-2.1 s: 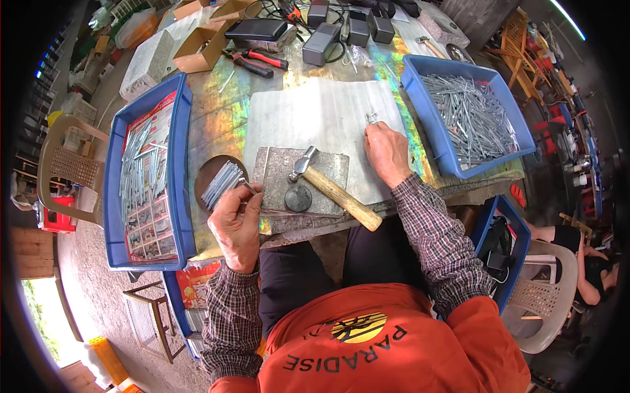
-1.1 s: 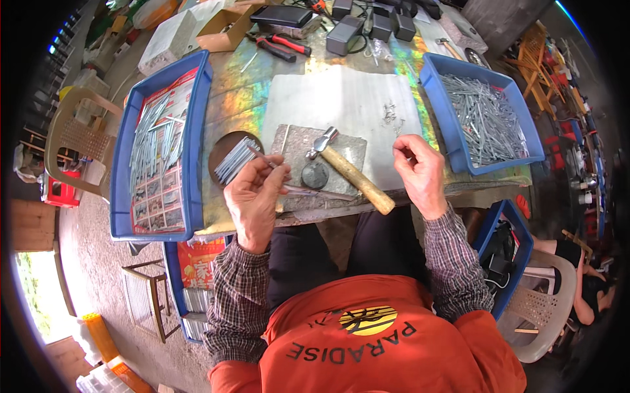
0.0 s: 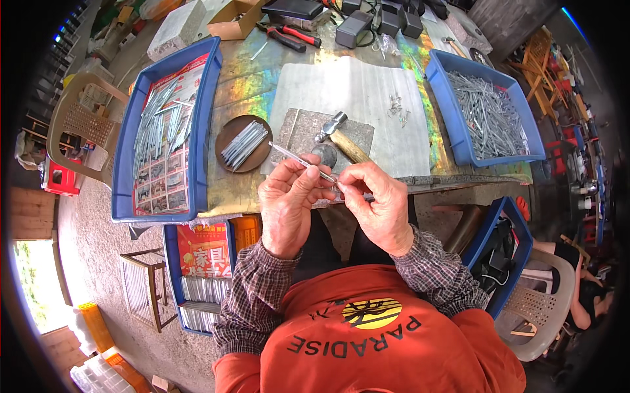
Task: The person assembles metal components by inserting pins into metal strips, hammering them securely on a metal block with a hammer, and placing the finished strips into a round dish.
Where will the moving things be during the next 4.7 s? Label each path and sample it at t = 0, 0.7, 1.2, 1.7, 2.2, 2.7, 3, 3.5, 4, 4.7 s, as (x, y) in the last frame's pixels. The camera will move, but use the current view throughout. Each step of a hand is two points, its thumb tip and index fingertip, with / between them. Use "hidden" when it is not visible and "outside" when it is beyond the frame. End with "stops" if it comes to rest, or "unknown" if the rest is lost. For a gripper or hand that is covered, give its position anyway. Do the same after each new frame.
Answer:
wooden-handled ball-peen hammer: (352, 149) (352, 149) (352, 149) (352, 149) (352, 149) (352, 149) (352, 149) (352, 149) (352, 149) (363, 164)
thin metal strip: (303, 162) (297, 163) (296, 165) (296, 168) (288, 139) (300, 139) (317, 143) (320, 156) (328, 164) (330, 165)
right hand: (344, 187)/(344, 178) (340, 184)/(342, 178) (337, 182)/(340, 174) (335, 184)/(338, 181) (353, 178)/(357, 175) (354, 178)/(358, 175) (334, 151)/(333, 127) (322, 169)/(322, 160) (345, 182)/(343, 160) (388, 190)/(396, 171)

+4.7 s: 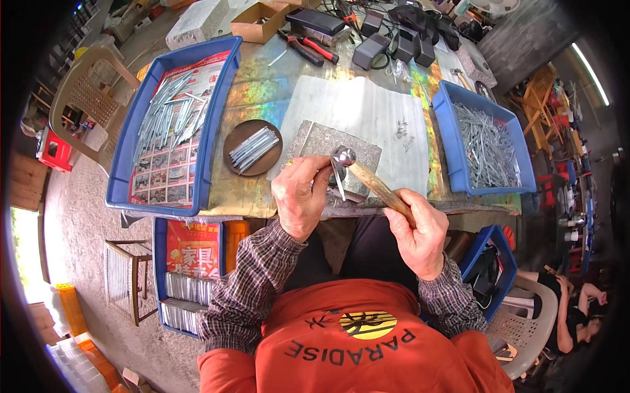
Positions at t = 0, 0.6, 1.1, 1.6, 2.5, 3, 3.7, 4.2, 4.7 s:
wooden-handled ball-peen hammer: (372, 182) (378, 180) (367, 183) (381, 173) (365, 171) stops
thin metal strip: (338, 180) (337, 178) (340, 183) (306, 165) (336, 200) (338, 203) (257, 144) hidden hidden
left hand: (324, 168)/(326, 159) (326, 166)/(326, 159) (323, 167)/(325, 160) (309, 155)/(311, 150) (331, 211)/(332, 190) (307, 208)/(313, 199) (247, 160)/(248, 154) (204, 146)/(204, 144) (176, 142)/(180, 138)
right hand: (391, 209)/(401, 192) (397, 213)/(403, 199) (387, 213)/(391, 198) (391, 195)/(398, 178) (333, 222)/(336, 207) (338, 208)/(334, 197) (356, 209)/(353, 200) (364, 206)/(360, 200) (358, 202)/(355, 197)

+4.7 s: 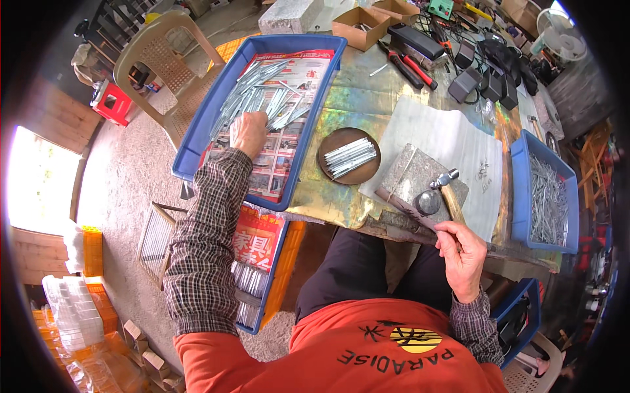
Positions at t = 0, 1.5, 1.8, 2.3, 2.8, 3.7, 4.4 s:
thin metal strip: hidden (305, 126) (343, 145) (386, 169) (413, 196) (414, 201) (405, 207)
left hand: (259, 127)/(263, 124) (310, 146)/(309, 140) (346, 165)/(347, 154) (393, 184)/(394, 178) (418, 207)/(419, 198) (422, 216)/(420, 210) (413, 219)/(414, 210)
right hand: (439, 234)/(438, 228) (475, 182)/(475, 182) (473, 180)/(472, 180) (482, 206)/(485, 204) (439, 234)/(438, 225) (435, 232)/(438, 227) (426, 236)/(434, 234)

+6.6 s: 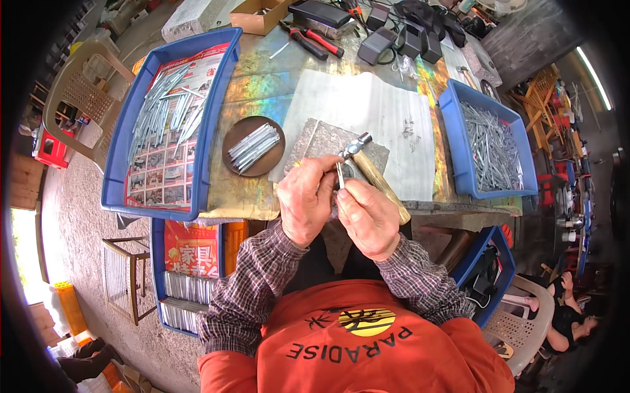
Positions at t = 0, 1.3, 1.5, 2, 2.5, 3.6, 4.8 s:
wooden-handled ball-peen hammer: (375, 176) (445, 207) (393, 187) (437, 195) (395, 179) (369, 172) (369, 172)
thin metal strip: (341, 177) (341, 180) (342, 181) (342, 180) (339, 174) (339, 187) (278, 145)
left hand: (326, 173)/(335, 160) (331, 169)/(331, 163) (332, 169)/(333, 164) (332, 169)/(333, 161) (329, 167)/(330, 159) (330, 192)/(331, 182) (259, 167)/(263, 158)
right hand: (339, 203)/(341, 190) (417, 226)/(431, 204) (404, 218)/(409, 201) (422, 230)/(432, 212) (405, 208)/(412, 191) (350, 217)/(355, 191) (367, 206)/(366, 194)

